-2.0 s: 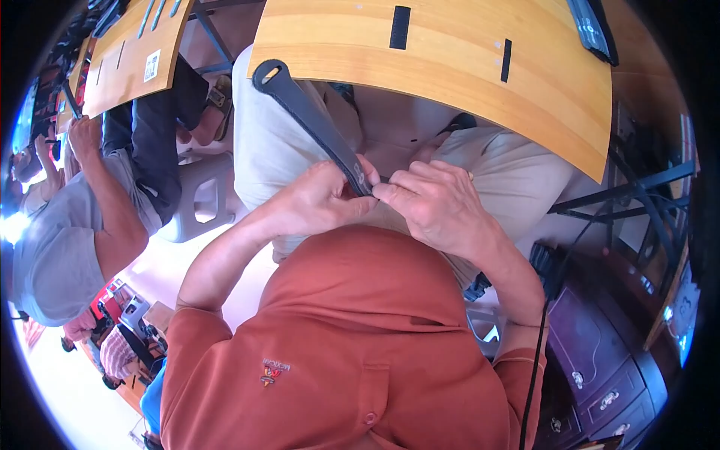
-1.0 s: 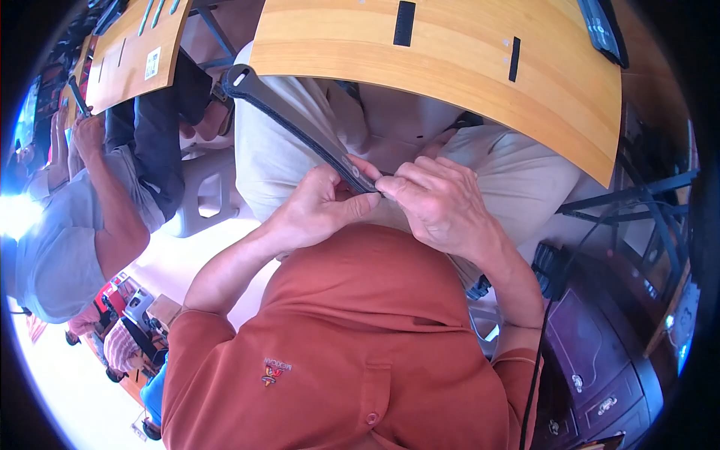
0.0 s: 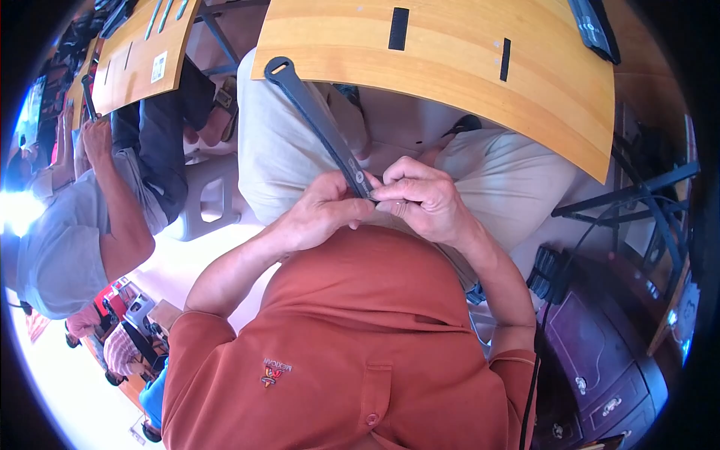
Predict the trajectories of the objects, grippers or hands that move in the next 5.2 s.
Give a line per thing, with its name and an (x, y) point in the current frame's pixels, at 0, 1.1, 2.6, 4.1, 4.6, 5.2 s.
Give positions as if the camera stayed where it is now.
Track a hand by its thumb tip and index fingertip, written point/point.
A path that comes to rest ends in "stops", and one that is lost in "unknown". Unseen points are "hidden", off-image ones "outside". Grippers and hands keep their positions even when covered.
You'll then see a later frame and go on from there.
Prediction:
stack of gray hook-and-loop straps: (321, 127) (359, 116) (383, 119) (294, 102) (294, 144) (286, 144)
left hand: (371, 209)/(383, 198) (370, 216)/(381, 207) (326, 180)/(363, 191) (383, 150)/(381, 135) (376, 171)/(380, 152) (368, 173)/(371, 152)
right hand: (380, 204)/(377, 194) (367, 225)/(369, 202) (536, 26)/(539, 20) (449, 128)/(448, 94) (398, 173)/(396, 159) (401, 182)/(389, 161)

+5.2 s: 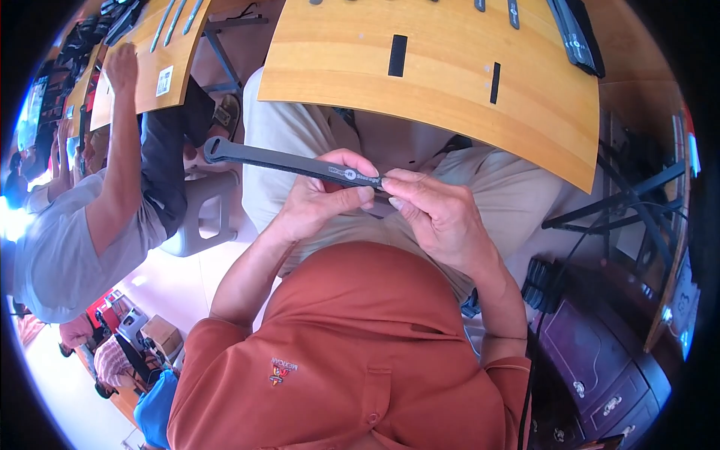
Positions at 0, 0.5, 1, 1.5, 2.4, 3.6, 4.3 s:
stack of gray hook-and-loop straps: (292, 164) (292, 164) (290, 173) (285, 166) (288, 179) (321, 147) (326, 138)
small metal pick tool: (384, 190) (383, 192) (383, 188) (378, 197) (376, 204) (373, 214) (373, 210)
left hand: (368, 193)/(371, 173) (366, 193)/(367, 174) (362, 193)/(363, 180) (360, 194)/(363, 179) (360, 203)/(365, 191) (354, 218)/(365, 201) (355, 212)/(374, 198)
right hand: (399, 201)/(389, 182) (398, 200)/(387, 184) (401, 199)/(391, 181) (396, 206)/(382, 187) (388, 209)/(376, 186) (385, 217)/(371, 206) (386, 217)/(376, 207)

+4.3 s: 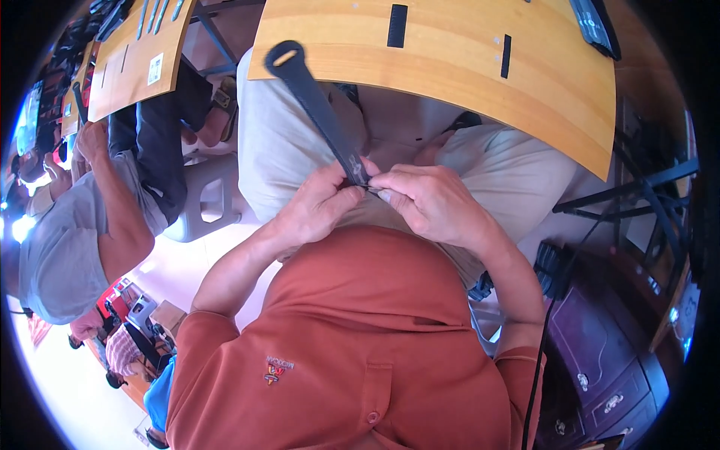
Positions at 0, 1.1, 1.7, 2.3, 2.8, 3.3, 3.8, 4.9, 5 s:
stack of gray hook-and-loop straps: (323, 116) (319, 107) (358, 111) (322, 167) (234, 164) (221, 168) (227, 179) (243, 195) (244, 198)
small metal pick tool: (375, 191) (394, 205) (558, 135) hidden (318, 98) (319, 99) (337, 173) (345, 183) (346, 183)
left hand: (356, 194)/(376, 179) (367, 195)/(381, 172) (370, 211)/(381, 201) (307, 237)/(314, 235) (292, 211)/(293, 198) (290, 183)/(288, 165) (303, 190)/(303, 162) (331, 188)/(326, 170) (331, 187)/(326, 170)
right hand: (389, 199)/(379, 189) (377, 188)/(380, 182) (374, 209)/(373, 191) unknown

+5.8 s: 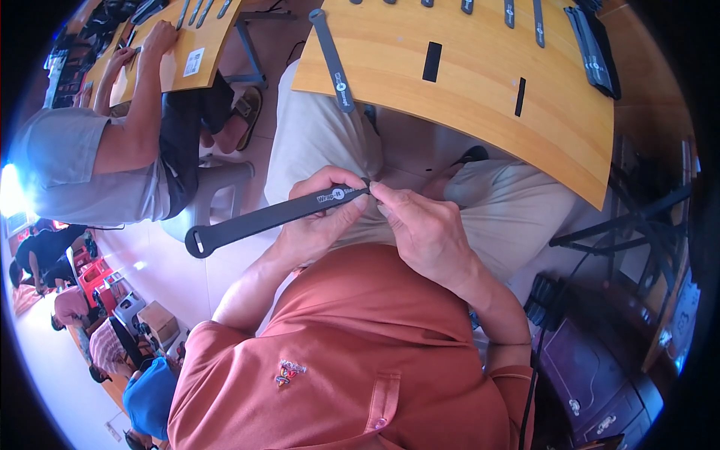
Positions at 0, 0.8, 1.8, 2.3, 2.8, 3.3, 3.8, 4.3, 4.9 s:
stack of gray hook-and-loop straps: (279, 215) (297, 237) (305, 228) (314, 214) (314, 195) (326, 219) (361, 162) (353, 134) (355, 142)
small metal pick tool: hidden hidden hidden hidden (396, 206) (394, 209) (394, 205) (423, 232) hidden
left hand: (364, 199)/(359, 189) (370, 201)/(363, 193) (385, 205)/(385, 187) (387, 200)/(384, 183) (384, 214)/(386, 194) (380, 211)/(381, 195) (376, 204)/(388, 182) (383, 216)/(404, 192) (382, 222)/(408, 193)
right hand: (394, 213)/(377, 186) (385, 207)/(374, 184) (401, 215)/(395, 191) (404, 209)/(398, 183) (408, 212)/(397, 200) (407, 213)/(396, 202) (409, 209)/(398, 198) (402, 228)/(399, 208) (403, 221)/(405, 214)

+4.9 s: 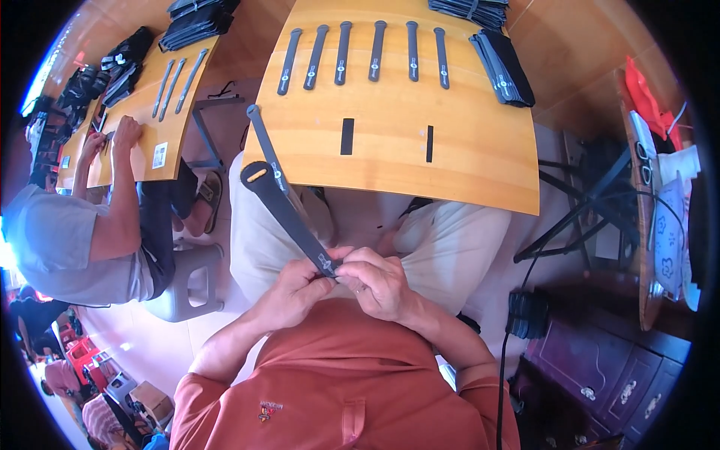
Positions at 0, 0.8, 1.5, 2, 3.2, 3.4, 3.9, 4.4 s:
stack of gray hook-and-loop straps: (292, 219) (343, 212) (374, 233) (363, 232) (377, 184) (359, 206) (307, 211) (291, 228)
gray hook-and-loop strap: hidden hidden hidden (506, 113) (476, 137) stops
left hand: (327, 281)/(345, 253) (327, 292)/(339, 284) (349, 297)/(341, 301) (330, 285)/(343, 290) (364, 261)/(369, 238) (364, 277)/(374, 259) (354, 252)/(354, 244) (342, 245)/(349, 239)
right hand: (342, 276)/(342, 270) (356, 273)/(357, 267) (391, 249)/(391, 246) (527, 134)/(531, 124) (369, 244)/(369, 230) (368, 242)/(366, 244) (380, 244)/(374, 228) (367, 259)/(361, 245)

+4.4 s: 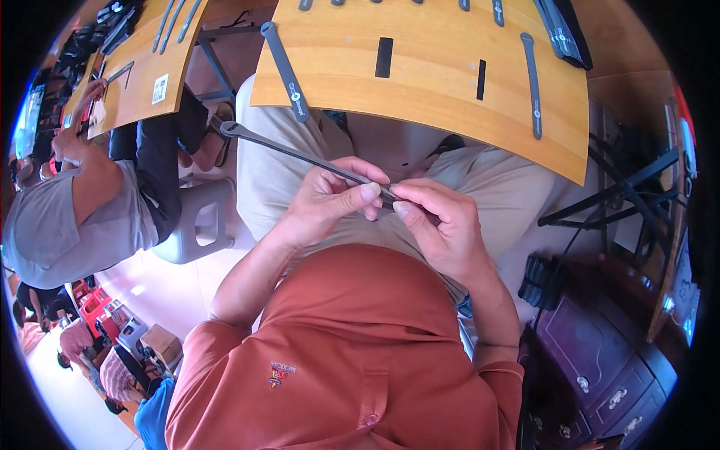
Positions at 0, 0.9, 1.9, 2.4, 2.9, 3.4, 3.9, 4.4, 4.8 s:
stack of gray hook-and-loop straps: (309, 161) (298, 160) (295, 194) (291, 222) (313, 262) (346, 281) (347, 286) (361, 285) (305, 235)
small metal pick tool: hidden (385, 186) (386, 192) (384, 202) hidden hidden hidden hidden hidden
left hand: (371, 185)/(379, 178) (359, 177)/(370, 171) (367, 197)/(371, 179) (365, 210)/(374, 194) (365, 212)/(373, 201) (367, 223)/(373, 216) (369, 230)/(374, 225) (369, 228)/(375, 223) (382, 220)/(371, 207)
right hand: (401, 204)/(395, 187) (400, 202)/(396, 184) (398, 205)/(393, 187) (401, 211)/(392, 193) (405, 222)/(388, 193) (394, 233)/(384, 202) (397, 231)/(379, 205) (399, 228)/(382, 199) (405, 229)/(390, 208)

